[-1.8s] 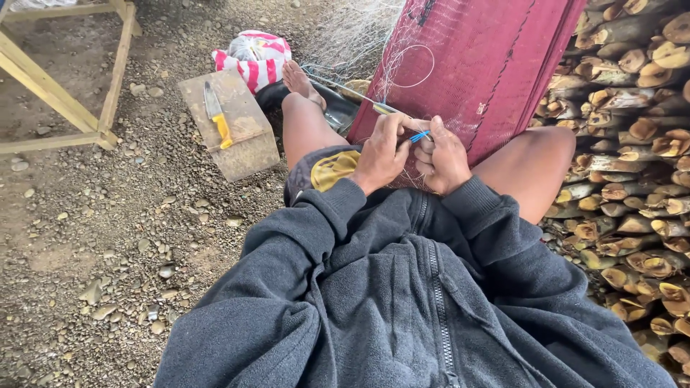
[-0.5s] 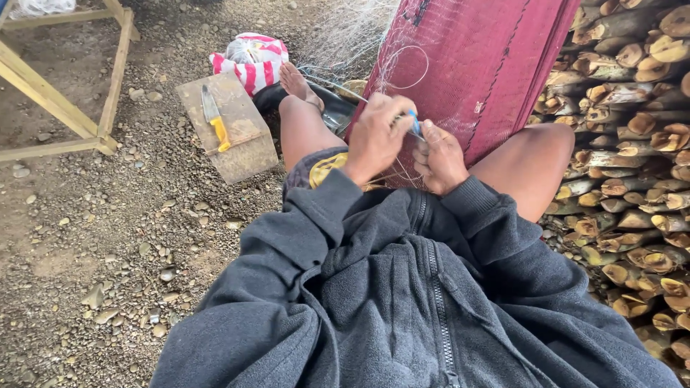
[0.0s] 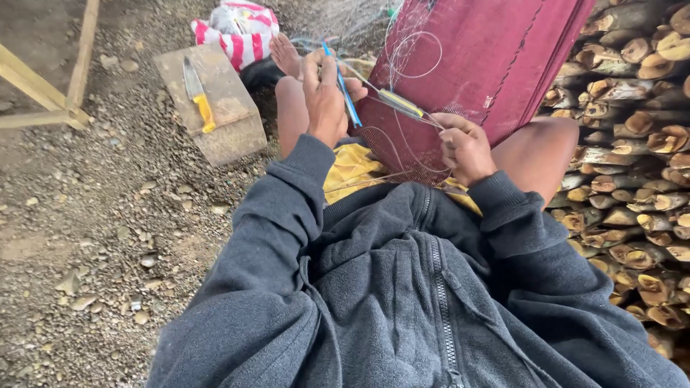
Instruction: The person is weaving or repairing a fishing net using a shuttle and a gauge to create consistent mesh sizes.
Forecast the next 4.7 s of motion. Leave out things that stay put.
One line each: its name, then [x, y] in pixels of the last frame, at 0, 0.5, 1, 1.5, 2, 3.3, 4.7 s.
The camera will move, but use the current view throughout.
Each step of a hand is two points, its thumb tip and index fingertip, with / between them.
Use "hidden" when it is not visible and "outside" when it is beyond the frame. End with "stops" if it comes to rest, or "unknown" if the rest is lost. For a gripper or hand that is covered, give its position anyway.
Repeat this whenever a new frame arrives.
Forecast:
blue netting shuttle: [343, 86] [405, 126] [405, 114] [370, 105] [384, 125] [467, 155] [439, 108]
grey and yellow float on net line: [400, 103] [423, 106] [433, 109] [427, 109] [420, 110] [423, 107] [420, 83]
left hand: [328, 56]/[333, 53] [418, 133]/[413, 126] [416, 115]/[415, 120] [385, 99]/[391, 100] [403, 116]/[409, 120] [466, 138]/[470, 146] [437, 110]/[437, 108]
right hand: [444, 137]/[431, 117] [464, 120]/[458, 124] [467, 126]/[463, 124] [457, 126]/[452, 123] [454, 121]/[446, 118] [447, 129]/[444, 129] [457, 97]/[441, 98]

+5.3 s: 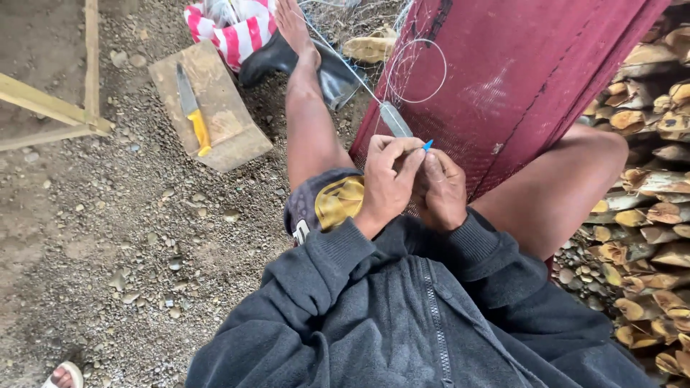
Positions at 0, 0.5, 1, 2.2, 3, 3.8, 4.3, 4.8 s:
blue netting shuttle: [425, 148] [378, 173] [398, 161] [380, 195] [456, 233] [383, 171] [367, 149] [365, 154]
grey and yellow float on net line: [396, 122] [381, 130] [377, 129] [395, 131] [401, 135] [409, 157] [388, 142] [380, 131]
left hand: [422, 150]/[422, 144] [372, 174]/[378, 168] [392, 168]/[386, 147] [394, 189]/[394, 191] [451, 225]/[457, 214] [408, 153]/[410, 150] [384, 132]/[394, 129] [378, 127]/[390, 127]
right hand: [429, 154]/[414, 151] [413, 156]/[396, 150] [409, 156]/[390, 151] [426, 171]/[411, 156] [427, 170]/[416, 174] [435, 190]/[427, 185] [415, 169]/[411, 177] [404, 159]/[400, 162]

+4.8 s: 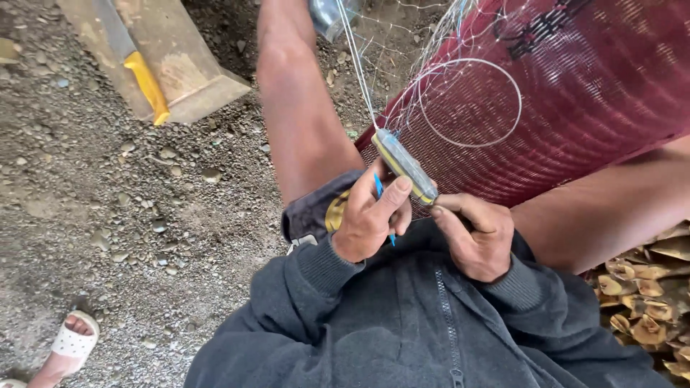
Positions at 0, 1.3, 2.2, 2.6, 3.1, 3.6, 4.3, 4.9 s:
blue netting shuttle: [385, 207] [364, 212] [370, 221] [368, 223] [364, 227] [315, 226] [299, 310] outside
grey and yellow float on net line: [405, 166] [380, 162] [385, 175] [383, 173] [408, 158] [431, 145] [455, 159] [418, 221]
left hand: [406, 174]/[420, 163] [383, 171]/[391, 157] [388, 179]/[408, 182] [388, 180]/[408, 181] [400, 216]/[394, 225] [335, 218]/[339, 201] [299, 307]/[343, 275] outside
right hand: [434, 207]/[429, 210] [417, 203]/[410, 203] [427, 223]/[420, 220] [429, 215]/[419, 213] [437, 201]/[429, 202] [458, 189]/[447, 196] [484, 204]/[471, 200] [450, 260]/[438, 249]

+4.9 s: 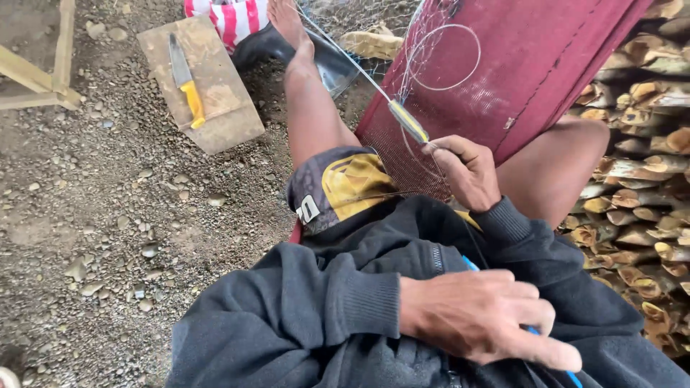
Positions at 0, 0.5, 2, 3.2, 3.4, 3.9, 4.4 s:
blue netting shuttle: [523, 321] [417, 179] [387, 156] [317, 145] [303, 131] [291, 157] [214, 173]
grey and yellow float on net line: [409, 122] [407, 126] hidden [381, 141] [388, 141] [380, 150] [386, 137]
left hand: [529, 341]/[575, 359] [416, 191]/[420, 199] [380, 145]/[383, 138] [274, 103]/[298, 95] [291, 123]/[314, 117] [311, 158]/[320, 157] [241, 166]/[249, 160]
right hand: [436, 151]/[426, 152] [457, 145]/[426, 146] [398, 157]/[386, 156] [407, 168]/[394, 167] [416, 170]/[406, 161] [403, 173]/[396, 168] [417, 160]/[409, 162]

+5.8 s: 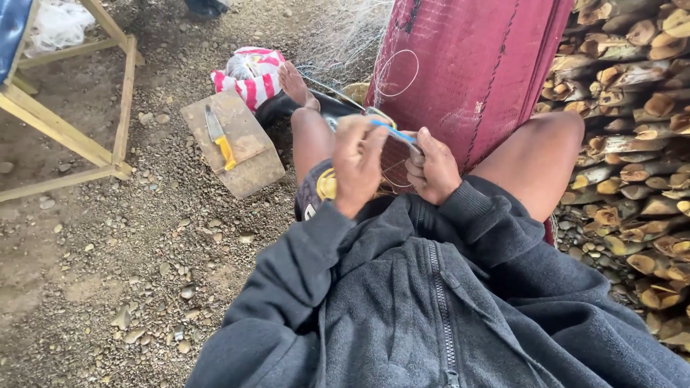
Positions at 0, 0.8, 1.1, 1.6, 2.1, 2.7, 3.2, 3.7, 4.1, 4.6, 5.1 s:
blue netting shuttle: [392, 131] [411, 136] [398, 127] [352, 114] [409, 167] [360, 132] [268, 111] [473, 243] [391, 161] [407, 128] [366, 148]
grey and yellow float on net line: [381, 117] [378, 117] [384, 122] [392, 130] [389, 136] [391, 136] [384, 132] [378, 139] [383, 126] [378, 119] [378, 122]
left hand: [384, 125]/[388, 120] [413, 144]/[411, 130] [392, 114]/[393, 114] [355, 117]/[358, 125] [417, 174]/[415, 177] [353, 135]/[327, 102] [280, 107]/[288, 117] [492, 255]/[502, 246] [386, 160]/[392, 154] [408, 136]/[408, 122] [357, 143]/[368, 142]
right hand: [422, 128]/[401, 138] [419, 130]/[411, 148] [413, 136]/[398, 133] [426, 155]/[417, 151] [419, 161]/[414, 165] [418, 156]/[413, 161] [414, 154]/[406, 157] [401, 154]/[396, 148] [426, 128]/[400, 135] [420, 129]/[410, 147] [417, 132]/[395, 135]

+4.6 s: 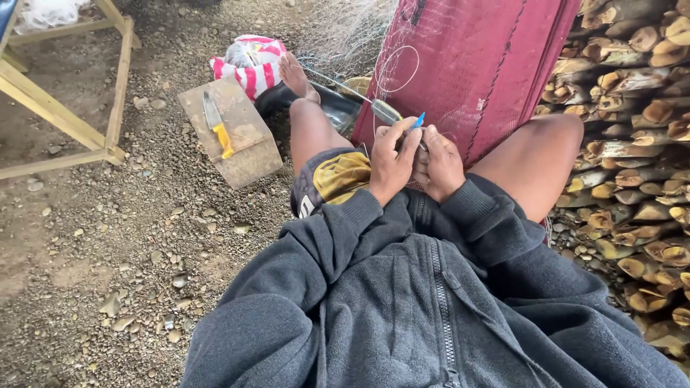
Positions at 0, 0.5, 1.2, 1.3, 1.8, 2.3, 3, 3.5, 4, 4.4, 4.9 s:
blue netting shuttle: [416, 124] [376, 142] [413, 130] [414, 129] [341, 87] [316, 118] [476, 153] [464, 214] [417, 140] [416, 126] [404, 147]
left hand: [417, 132]/[418, 118] [368, 136]/[378, 135] [410, 139]/[413, 116] [412, 136]/[415, 126] [335, 80]/[345, 74] [316, 101]/[315, 96] [473, 166]/[499, 155] [490, 236]/[508, 229] [410, 143]/[410, 138] [419, 128]/[418, 122] [400, 148]/[407, 142]
right hand: [429, 125]/[418, 144] [426, 129]/[403, 131] [420, 128]/[401, 135] [421, 130]/[410, 144] [426, 155]/[413, 132] [433, 143]/[426, 129] [407, 150]/[402, 147] [423, 129]/[411, 133] [436, 118]/[408, 123] [432, 122]/[411, 132] [438, 123]/[409, 118]

